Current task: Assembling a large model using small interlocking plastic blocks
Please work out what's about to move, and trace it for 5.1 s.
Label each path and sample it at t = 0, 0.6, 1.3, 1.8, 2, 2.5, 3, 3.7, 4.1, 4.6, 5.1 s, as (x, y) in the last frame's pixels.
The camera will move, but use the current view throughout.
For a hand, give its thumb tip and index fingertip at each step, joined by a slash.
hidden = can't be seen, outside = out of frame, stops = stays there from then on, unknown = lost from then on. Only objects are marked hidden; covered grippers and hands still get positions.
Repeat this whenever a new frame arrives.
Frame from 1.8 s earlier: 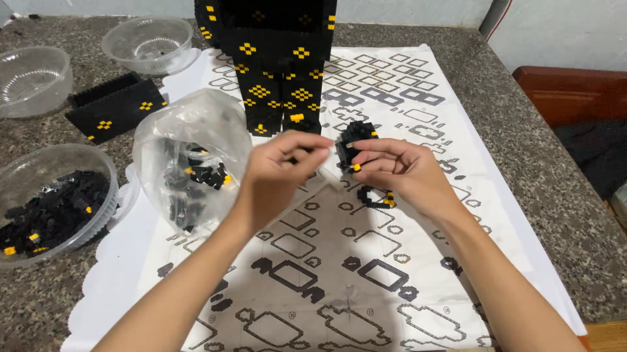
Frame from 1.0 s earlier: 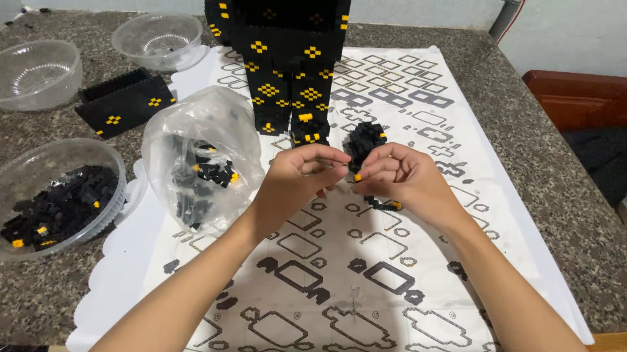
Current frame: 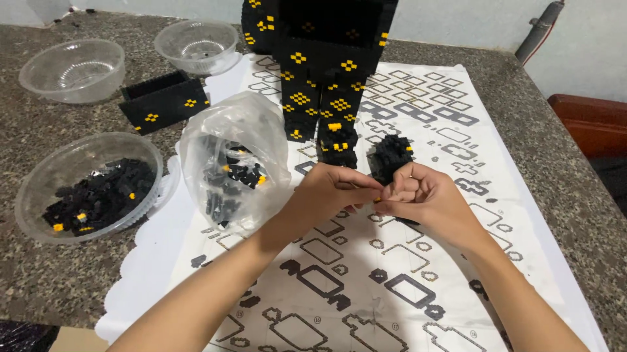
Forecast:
small white plastic hammer: hidden hidden hidden hidden hidden hidden hidden hidden (357, 189) (359, 173) (366, 178)
small black and yellow block strip: (379, 198) (376, 200) (376, 205) (375, 208) (375, 207) (377, 208) (375, 209) (376, 207) (383, 200) (377, 213) (376, 218)
left hand: (374, 196)/(376, 186) (375, 199)/(378, 190) (374, 203)/(377, 197) (374, 204)/(377, 199) (375, 206)/(377, 200) (376, 207)/(379, 197) (373, 209)/(376, 199) (374, 215)/(378, 199) (354, 205)/(342, 194) (346, 175)/(351, 183) (356, 183)/(361, 185)
right hand: (377, 212)/(394, 193) (376, 216)/(392, 197) (376, 217)/(392, 198) (375, 219)/(391, 198) (376, 220)/(392, 198) (373, 220)/(386, 199) (373, 221)/(385, 202) (380, 224)/(387, 207) (387, 214)/(385, 197) (379, 221)/(370, 208) (377, 228)/(372, 218)

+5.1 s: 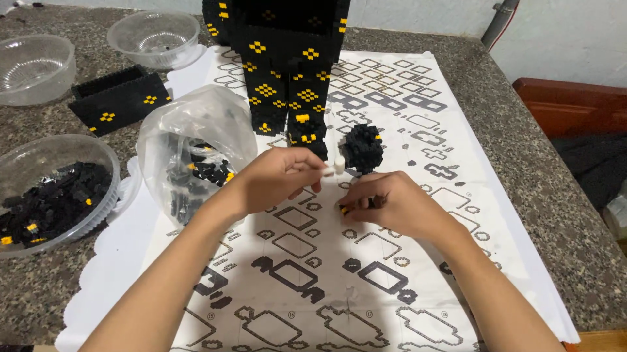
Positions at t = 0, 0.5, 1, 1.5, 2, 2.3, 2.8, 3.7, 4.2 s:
small white plastic hammer: (332, 169) (337, 185) (350, 192) (346, 200) (351, 194) (343, 198) (331, 164) hidden hidden
small black and yellow block strip: (345, 208) (347, 209) (347, 210) (345, 210) (346, 209) (345, 210) (348, 210) (353, 191) (350, 184)
left hand: (321, 174)/(328, 176) (324, 188)/(331, 193) (338, 199)/(345, 201) (336, 206)/(339, 208) (341, 200)/(345, 201) (334, 204)/(338, 205) (324, 168)/(330, 171) (346, 206)/(350, 181) (349, 195)/(352, 178)
right hand: (347, 218)/(341, 209) (353, 214)/(348, 194) (352, 216)/(347, 181) (353, 213)/(348, 182) (355, 223)/(346, 185) (358, 221)/(345, 184) (349, 218)/(346, 192) (358, 200)/(362, 161) (359, 210)/(353, 171)

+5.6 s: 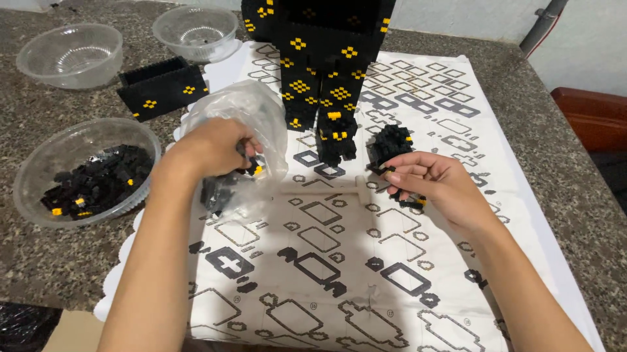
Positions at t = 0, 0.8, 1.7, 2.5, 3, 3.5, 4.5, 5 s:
small black and yellow block strip: (383, 171) (395, 164) (379, 176) (377, 179) (378, 179) (379, 179) (375, 194) (373, 200)
left hand: (246, 167)/(253, 158) (250, 164)/(252, 166) (364, 175)/(372, 165) (369, 172)/(374, 163) (373, 176)/(378, 168) (373, 180)/(379, 173) (374, 189)/(379, 179) (372, 194)/(374, 183)
right hand: (394, 181)/(389, 165) (400, 173)/(397, 159) (386, 192)/(377, 169) (381, 196)/(376, 158) (383, 197)/(375, 160) (383, 199)/(375, 162) (382, 204)/(374, 161) (382, 210)/(371, 162)

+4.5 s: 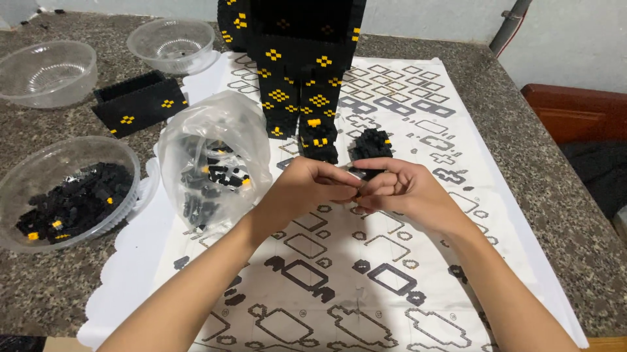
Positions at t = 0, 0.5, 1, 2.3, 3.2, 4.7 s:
small black and yellow block strip: (358, 198) (355, 204) (355, 206) hidden hidden (359, 211)
left hand: (356, 194)/(360, 183) (354, 199)/(356, 188) (357, 200)/(359, 190) (365, 206)/(366, 189) (364, 213)/(364, 195) (352, 193)/(350, 201)
right hand: (364, 208)/(355, 166) (364, 213)/(352, 167) (364, 213)/(352, 171) (362, 212)/(353, 177) (362, 222)/(351, 184) (372, 211)/(373, 206)

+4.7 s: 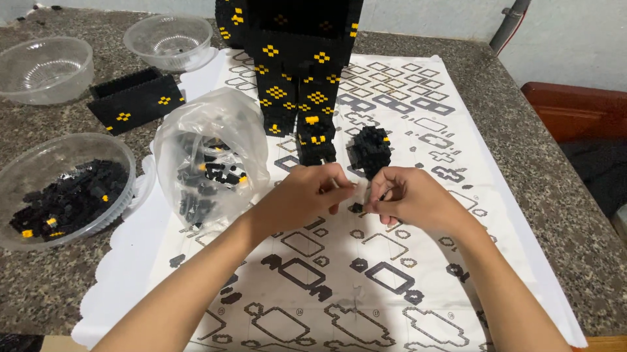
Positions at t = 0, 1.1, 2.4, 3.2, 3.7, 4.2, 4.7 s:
small white plastic hammer: (355, 191) (359, 183) (355, 198) (358, 204) (366, 203) (365, 199) (363, 197)
left hand: (349, 190)/(348, 199) (355, 185)/(352, 196) (354, 205)/(351, 210) (352, 208)/(354, 209) (359, 211)/(361, 207) (354, 210)/(354, 201) (356, 202)/(360, 198)
right hand: (370, 209)/(371, 203) (358, 219)/(360, 185) (359, 228)/(361, 190) (364, 228)/(360, 192) (367, 223)/(357, 187) (360, 228)/(360, 191) (363, 224)/(361, 191)

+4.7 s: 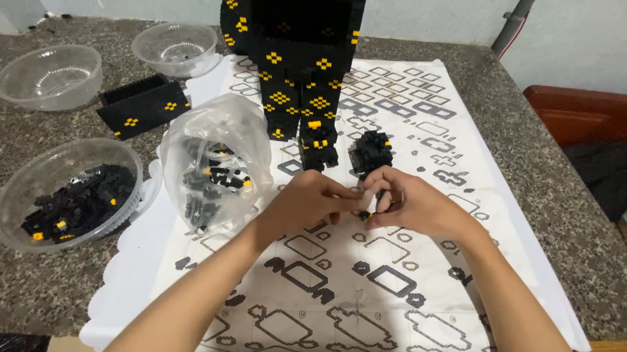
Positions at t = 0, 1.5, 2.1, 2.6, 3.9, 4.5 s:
small white plastic hammer: (364, 200) hidden (323, 203) stops
small black and yellow block strip: (363, 215) (361, 203) (364, 175) (369, 173) (398, 156) (394, 153)
left hand: (357, 206)/(362, 201) (333, 197)/(337, 192) (217, 166)/(222, 165) (220, 167)/(221, 164) (324, 149)/(324, 137) (323, 148)/(324, 139)
right hand: (365, 227)/(363, 195) (369, 214)/(363, 204) (373, 188)/(365, 170) (378, 177)/(370, 166) (400, 161)/(401, 144) (398, 163)/(399, 145)

